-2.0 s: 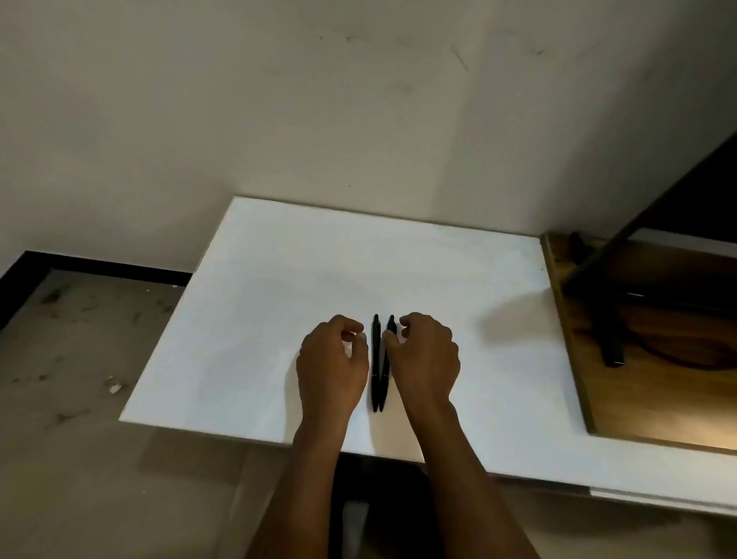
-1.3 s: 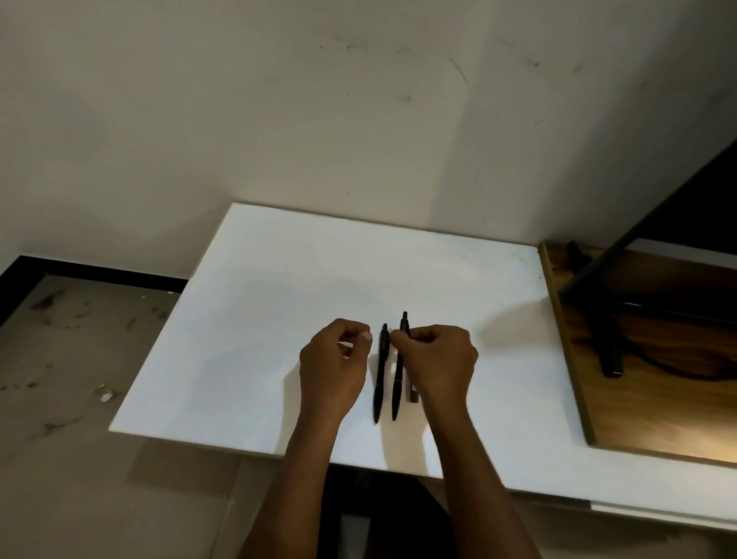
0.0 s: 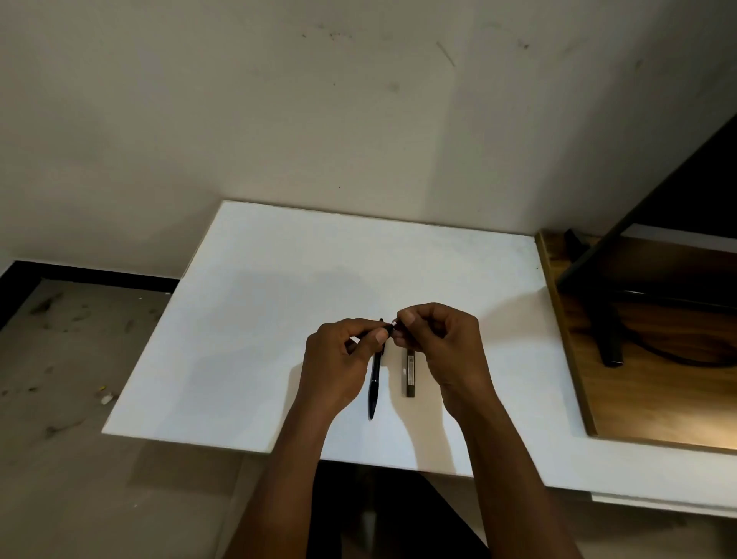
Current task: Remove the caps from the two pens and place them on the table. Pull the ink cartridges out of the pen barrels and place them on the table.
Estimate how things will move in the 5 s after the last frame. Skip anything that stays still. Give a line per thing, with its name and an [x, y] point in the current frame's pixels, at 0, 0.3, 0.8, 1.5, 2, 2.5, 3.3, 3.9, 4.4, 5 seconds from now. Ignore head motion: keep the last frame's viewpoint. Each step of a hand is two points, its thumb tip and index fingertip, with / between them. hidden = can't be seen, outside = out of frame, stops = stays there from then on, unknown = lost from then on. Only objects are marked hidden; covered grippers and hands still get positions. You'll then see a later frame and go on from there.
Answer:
black mechanical pencil: [359, 341] [351, 337] [344, 335] [350, 338] [349, 340] [345, 337] [345, 367] [355, 333] [361, 337] [359, 340]
clear pencil lead case: [410, 372] [410, 372] [410, 372] [410, 372] [410, 372] [410, 372] [410, 372] [417, 377] [404, 325] [396, 338]
small black pencil cap: [398, 324] [417, 317] [391, 340] stops
black square lead case lid: hidden [411, 346] [411, 346] [411, 346] [411, 346] [411, 346] [411, 346] [407, 352] [416, 306] [407, 326]
tiny white pencil eraser: hidden hidden hidden hidden [387, 327] [408, 325] [395, 337] [395, 337] hidden hidden
left hand: [377, 329]/[387, 323] [370, 326]/[379, 322] [363, 324]/[368, 321] [376, 327]/[381, 321] [371, 329]/[380, 324] [363, 324]/[369, 323] [359, 327]/[354, 336] [355, 313]/[360, 326] [405, 330]/[397, 321] [396, 339]/[395, 333]
right hand: [406, 313]/[400, 319] [430, 311]/[424, 308] [407, 333]/[394, 333] [391, 321]/[385, 319] [393, 322]/[387, 325] [412, 324]/[407, 320] [418, 319]/[409, 317] [407, 364]/[415, 371] [407, 319]/[410, 314] [408, 316]/[405, 319]

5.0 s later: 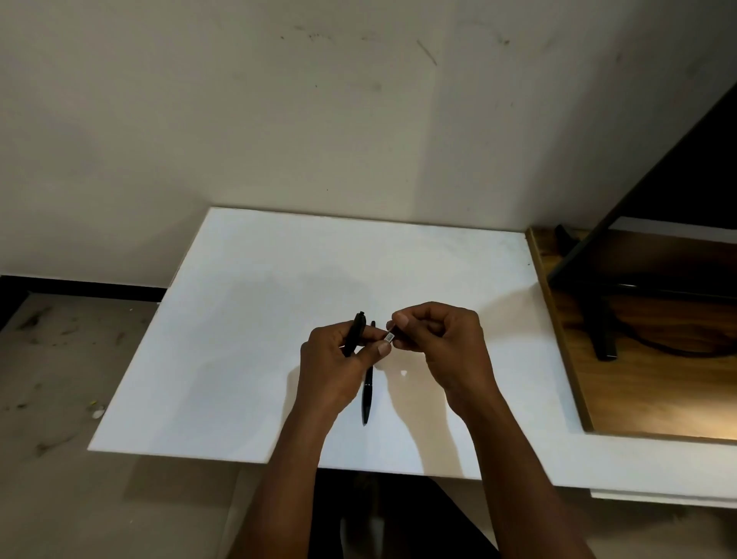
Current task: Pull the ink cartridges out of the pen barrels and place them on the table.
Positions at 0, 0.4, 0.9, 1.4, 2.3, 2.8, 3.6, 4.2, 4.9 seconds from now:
black mechanical pencil: [350, 343] [350, 345] [347, 345] [352, 345] [329, 333] [329, 336] [341, 342] [342, 342] [366, 347]
clear pencil lead case: [386, 340] [387, 339] [383, 338] [387, 343] [368, 329] [373, 330] [380, 332] [382, 330] [402, 348]
black square lead case lid: [397, 327] [423, 316] [422, 356] hidden hidden hidden [431, 356] stops
thin pencil lead: hidden hidden hidden hidden hidden hidden [399, 318] [403, 314] [415, 352]
left hand: [387, 341]/[386, 336] [387, 342]/[385, 334] [382, 338]/[379, 330] [389, 341]/[389, 336] [376, 321]/[366, 318] [374, 326]/[366, 326] [377, 330]/[378, 331] [377, 331]/[378, 331] [401, 339]/[400, 346]
right hand: [398, 317]/[395, 320] [426, 306]/[423, 311] [419, 353]/[431, 358] [402, 326]/[396, 327] [399, 341]/[390, 331] [400, 333]/[395, 324] [409, 314]/[411, 301] [413, 310]/[411, 304] [418, 328]/[410, 322]

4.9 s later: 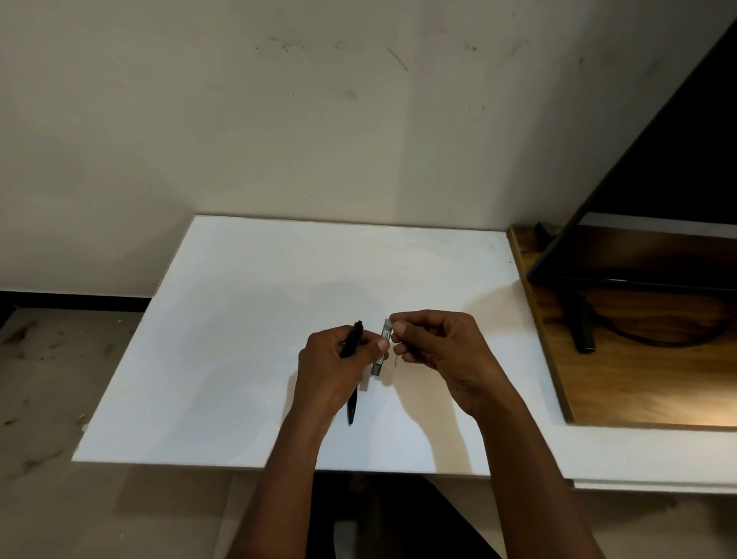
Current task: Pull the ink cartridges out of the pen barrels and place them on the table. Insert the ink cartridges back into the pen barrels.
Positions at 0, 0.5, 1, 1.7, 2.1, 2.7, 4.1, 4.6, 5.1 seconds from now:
black mechanical pencil: [349, 348] [342, 346] [333, 344] [348, 343] [349, 345] [351, 346] [321, 335] [324, 336] [334, 335]
clear pencil lead case: [382, 347] [401, 369] [392, 375] [385, 376] stops
thin pencil lead: [397, 352] [410, 368] [402, 343] [390, 305] [389, 310] [387, 314] hidden hidden hidden
tiny white pencil eraser: hidden hidden [373, 341] hidden hidden hidden hidden [371, 339] [374, 300]
left hand: [383, 339]/[382, 346] [373, 332]/[372, 338] [356, 323]/[364, 338] [371, 332]/[367, 328] [375, 333]/[367, 332] [377, 334]/[370, 331] [338, 315]/[338, 316] [342, 317]/[341, 319] [354, 324]/[350, 320]
right hand: [400, 328]/[392, 322] [413, 345]/[410, 350] [405, 351]/[400, 356] [412, 297]/[417, 288] [410, 298]/[415, 290] [399, 299]/[407, 293] [378, 335]/[365, 333] [393, 333]/[383, 335] [385, 299]/[376, 300]

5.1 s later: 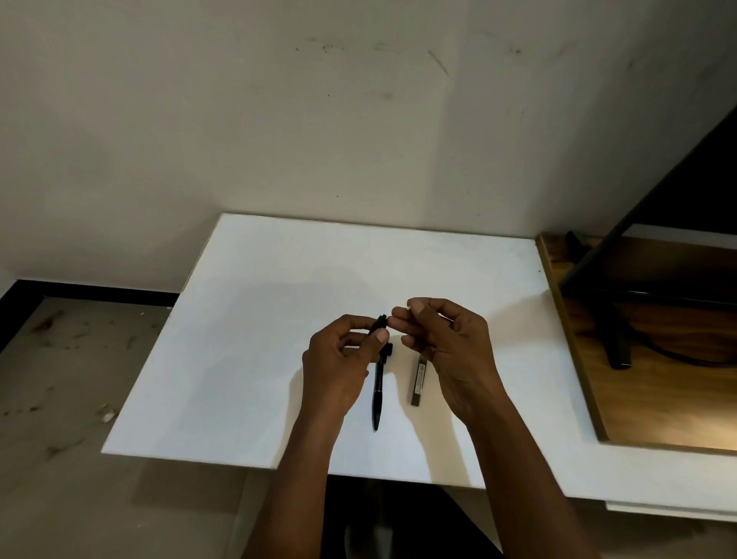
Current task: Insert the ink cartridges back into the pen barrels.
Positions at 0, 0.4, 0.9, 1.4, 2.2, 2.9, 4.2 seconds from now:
small black pencil cap: [389, 349] [389, 349] [389, 349] [389, 349] [389, 349] [389, 349] [404, 321]
tiny white pencil eraser: [409, 305] [406, 312] [399, 323] [401, 335] [392, 318] hidden [388, 322]
left hand: [384, 328]/[380, 324] [390, 332]/[386, 325] [390, 337]/[387, 328] [390, 345]/[388, 335] [388, 331]/[386, 323] [378, 330]/[375, 325] [383, 333]/[379, 325]
right hand: [417, 305]/[408, 306] [412, 314]/[407, 303] [407, 326]/[410, 314] [411, 339]/[409, 331] [399, 329]/[403, 312] [416, 327]/[416, 310] [411, 318]/[403, 308]

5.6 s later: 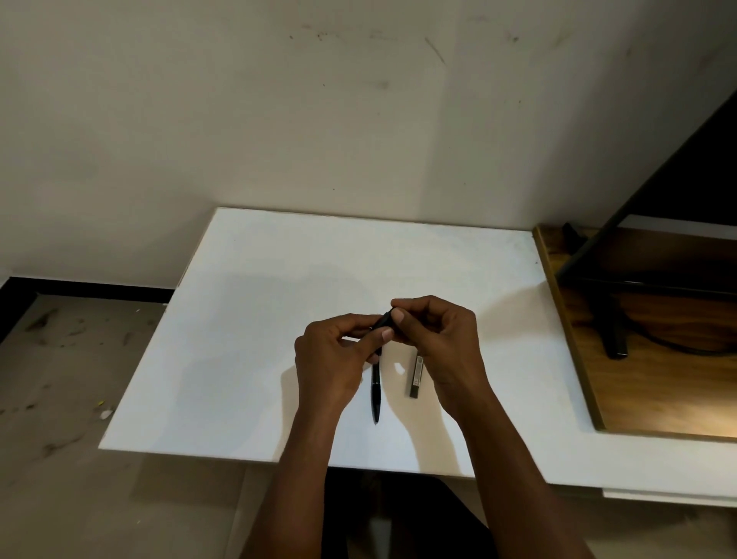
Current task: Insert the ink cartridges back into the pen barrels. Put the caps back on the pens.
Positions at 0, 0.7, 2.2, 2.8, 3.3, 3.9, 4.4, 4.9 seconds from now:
black mechanical pencil: [364, 337] [455, 323] [487, 333] [484, 334] [481, 329] [478, 330] [424, 336] [402, 359]
small black pencil cap: [394, 313] [495, 285] [541, 316] [535, 316] [530, 308] [527, 308] [443, 289] [399, 315]
left hand: [391, 326]/[388, 314] [361, 314]/[376, 320] [416, 351]/[424, 343] [416, 349]/[425, 344] [413, 349]/[425, 344] [412, 351]/[425, 345] [367, 339]/[361, 349] [382, 361]/[360, 361]
right hand: [399, 313]/[394, 307] [511, 275]/[476, 284] [527, 293]/[518, 324] [515, 297]/[516, 326] [537, 290]/[508, 315] [530, 289]/[505, 314] [414, 310]/[419, 321] [388, 335]/[412, 361]

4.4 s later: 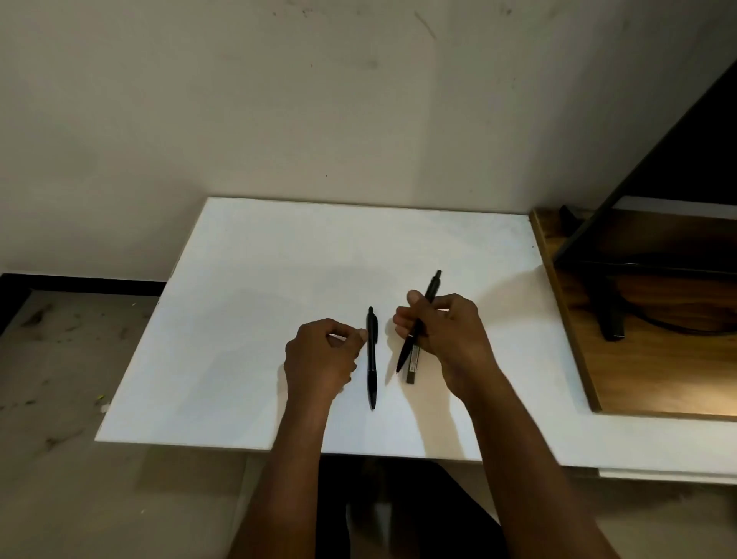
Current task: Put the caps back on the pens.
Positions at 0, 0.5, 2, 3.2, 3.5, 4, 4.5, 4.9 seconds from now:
black mechanical pencil: [419, 322] [397, 345] [385, 356] stops
black mechanical pencil: [372, 357] [370, 358] [385, 335] [358, 320] [355, 319] [353, 320] [354, 322] [359, 327]
small black pencil cap: [438, 274] [394, 301] [383, 307] hidden hidden hidden hidden hidden
small black pencil cap: [371, 310] [364, 310] [396, 282] [403, 297] [426, 292] [412, 324] hidden hidden
left hand: [362, 326]/[357, 337] [378, 348]/[356, 348] [393, 338]/[383, 344] [378, 310]/[389, 305] [374, 310]/[385, 305] [370, 310]/[378, 307] [377, 311]/[386, 304] [383, 318]/[389, 309]
right hand: [409, 296]/[414, 307] [383, 322]/[408, 348] [402, 289]/[393, 297] [407, 290]/[400, 291] [432, 290]/[426, 285] [425, 318]/[413, 316] [398, 297]/[396, 291] [403, 307]/[399, 305]

